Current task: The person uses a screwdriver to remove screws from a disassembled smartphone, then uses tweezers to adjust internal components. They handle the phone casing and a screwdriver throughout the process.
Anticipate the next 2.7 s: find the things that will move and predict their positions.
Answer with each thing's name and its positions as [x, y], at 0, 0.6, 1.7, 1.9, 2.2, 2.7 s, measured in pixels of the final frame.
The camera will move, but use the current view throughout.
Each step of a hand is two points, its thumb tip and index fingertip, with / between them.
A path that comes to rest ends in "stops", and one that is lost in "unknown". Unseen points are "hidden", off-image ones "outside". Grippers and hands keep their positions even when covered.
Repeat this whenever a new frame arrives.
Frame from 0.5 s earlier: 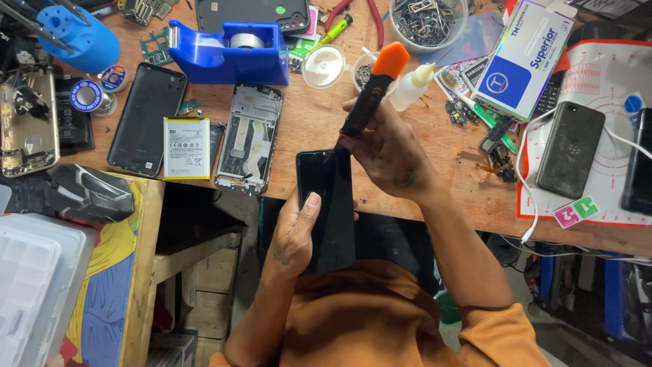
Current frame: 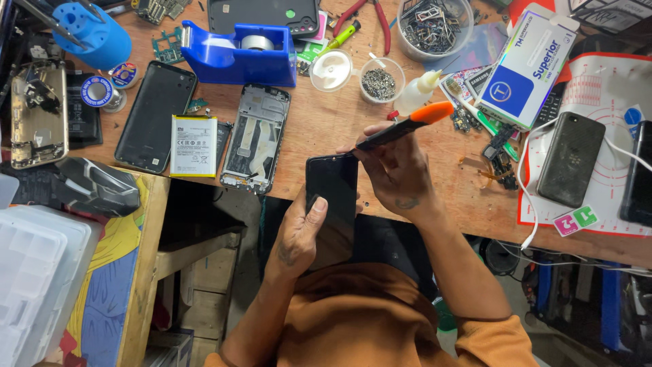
orange and black utility knife: [403, 126] [426, 151] [424, 154] [423, 158] [416, 198] [411, 161]
left hand: [321, 198]/[340, 181] [302, 199]/[354, 204] [295, 201]/[348, 196] [297, 205]/[355, 208] [303, 215]/[352, 213] [310, 213]/[350, 214]
right hand: [361, 154]/[372, 132] [366, 162]/[380, 145] [367, 166]/[380, 150] [367, 168]/[379, 154] [367, 177]/[377, 168] [360, 168]/[368, 156]

